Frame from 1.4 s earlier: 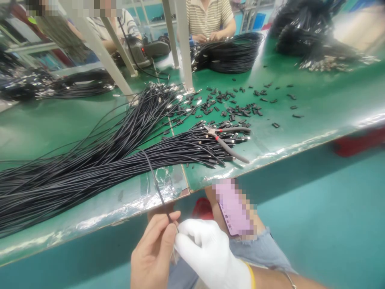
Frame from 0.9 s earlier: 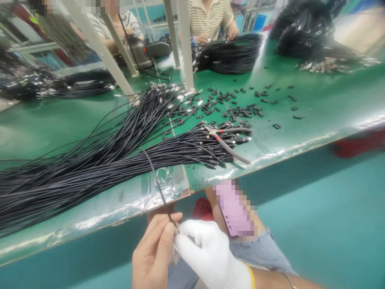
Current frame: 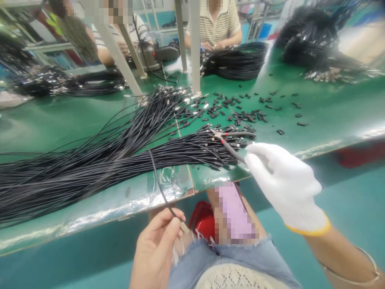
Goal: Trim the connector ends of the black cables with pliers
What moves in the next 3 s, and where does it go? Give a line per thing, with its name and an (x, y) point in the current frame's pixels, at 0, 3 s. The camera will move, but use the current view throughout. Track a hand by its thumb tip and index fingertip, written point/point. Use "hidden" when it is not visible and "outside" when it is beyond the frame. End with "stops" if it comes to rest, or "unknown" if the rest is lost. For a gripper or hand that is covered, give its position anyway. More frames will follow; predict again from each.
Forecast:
pliers with red and dark gray handles: (230, 142) (226, 228)
right hand: (254, 156)/(247, 150) (232, 236)/(223, 219)

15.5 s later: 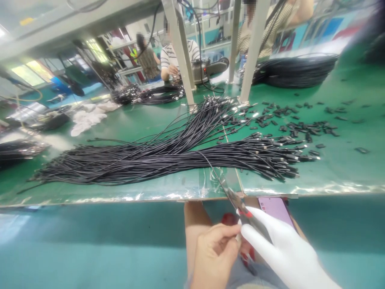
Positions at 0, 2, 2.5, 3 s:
pliers with red and dark gray handles: hidden (247, 220) (241, 210) hidden
left hand: (242, 238)/(244, 233) (233, 227)/(230, 232) (226, 226)/(222, 236) (213, 219)/(222, 224)

